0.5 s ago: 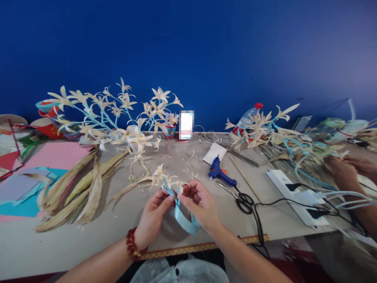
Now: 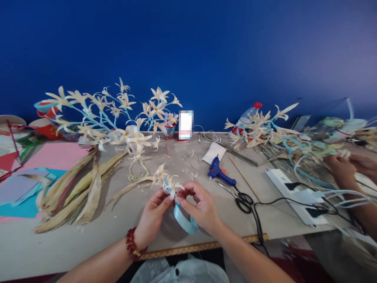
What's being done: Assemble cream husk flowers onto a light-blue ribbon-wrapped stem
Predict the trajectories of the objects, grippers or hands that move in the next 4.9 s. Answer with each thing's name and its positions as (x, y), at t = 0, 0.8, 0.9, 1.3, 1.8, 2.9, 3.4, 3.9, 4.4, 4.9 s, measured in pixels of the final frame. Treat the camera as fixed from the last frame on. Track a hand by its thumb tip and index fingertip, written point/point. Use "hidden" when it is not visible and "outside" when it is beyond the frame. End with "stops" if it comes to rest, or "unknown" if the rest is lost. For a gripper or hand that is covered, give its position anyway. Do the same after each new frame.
single cream husk flower with short blue stem: (175, 189) (168, 195) (168, 196) (168, 195) (165, 192) (161, 194) (162, 195) (160, 195) stops
right hand: (179, 199)/(180, 193) (177, 205)/(173, 201) (177, 205)/(173, 201) (179, 205)/(176, 197) (177, 203)/(177, 198) (181, 205)/(181, 207) (183, 202)/(184, 206) (181, 203)/(183, 206) (180, 202)/(181, 205) (186, 197)/(186, 199)

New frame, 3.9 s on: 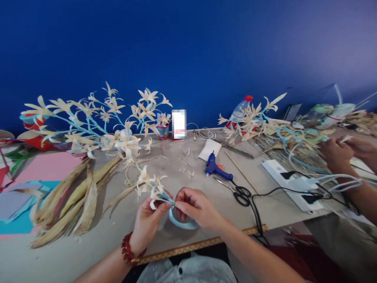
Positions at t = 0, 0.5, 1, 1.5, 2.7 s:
blue hot glue gun: (214, 167) (214, 167) (214, 167) (215, 167) (229, 157)
right hand: (176, 203)/(179, 207) (175, 202)/(177, 205) (182, 197)/(181, 199) (219, 172)/(220, 164) (223, 160)/(222, 159)

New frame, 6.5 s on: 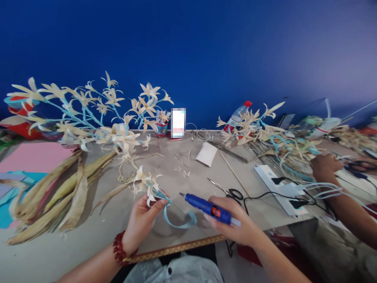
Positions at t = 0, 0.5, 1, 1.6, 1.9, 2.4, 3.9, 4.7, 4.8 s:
blue hot glue gun: (209, 189) (212, 170) stops

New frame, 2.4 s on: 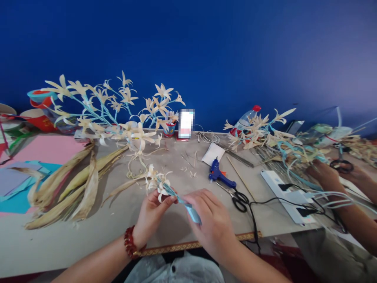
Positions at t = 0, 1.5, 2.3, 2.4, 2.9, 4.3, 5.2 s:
cream husk flower sprig with light-blue ribbon stem: (166, 187) (163, 188) (165, 189) (166, 189) (171, 191) (171, 194) (170, 189)
left hand: (174, 197)/(174, 196) (173, 196)/(171, 191) (173, 197)/(173, 193) (174, 197)/(174, 194) (178, 202)/(179, 199) (182, 205)/(183, 203) (179, 201)/(178, 199)
right hand: (192, 210)/(181, 204) (182, 206)/(177, 207) (187, 212)/(182, 218) (191, 211)/(184, 214) (195, 203)/(190, 206) (186, 201)/(189, 198) (190, 200)/(184, 203)

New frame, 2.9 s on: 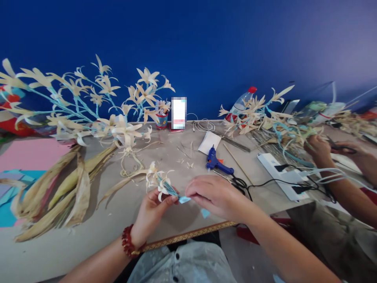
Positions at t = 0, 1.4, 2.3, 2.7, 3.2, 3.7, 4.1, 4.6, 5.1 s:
cream husk flower sprig with light-blue ribbon stem: (167, 186) (168, 189) (166, 185) (165, 184) (165, 184) (162, 182) (158, 181) stops
left hand: (176, 197)/(176, 193) (180, 200)/(180, 198) (176, 196)/(175, 194) (176, 196)/(174, 198) (178, 196)/(177, 196) (174, 192)/(174, 191) (171, 189)/(164, 192) (169, 188)/(165, 186) (167, 187)/(165, 188)
right hand: (193, 196)/(187, 200) (184, 194)/(187, 191) (187, 194)/(182, 197) (188, 202)/(181, 204) (183, 201)/(179, 202) (184, 205)/(177, 202) (170, 217)/(175, 208) (175, 230)/(170, 226) (176, 199)/(169, 196)

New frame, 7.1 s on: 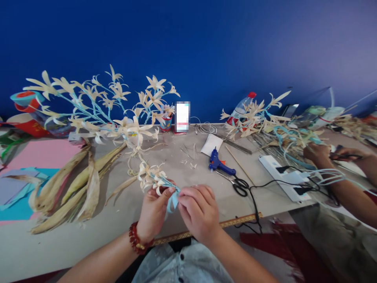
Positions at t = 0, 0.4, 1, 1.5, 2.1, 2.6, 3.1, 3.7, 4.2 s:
cream husk flower sprig with light-blue ribbon stem: (162, 181) (164, 183) (169, 185) (171, 188) (172, 189) (181, 187) (186, 188) (187, 188) (188, 185)
left hand: (174, 187)/(173, 182) (175, 189)/(173, 184) (179, 192)/(178, 188) (184, 196)/(183, 196) (186, 203)/(186, 204) (192, 204)/(192, 198) (191, 201)/(188, 198) (196, 200)/(196, 198) (199, 201)/(197, 201)
right hand: (182, 198)/(178, 202) (186, 197)/(181, 200) (190, 192)/(191, 193) (190, 197)/(193, 195) (193, 206)/(191, 204) (196, 209)/(199, 206) (205, 207)/(207, 206) stops

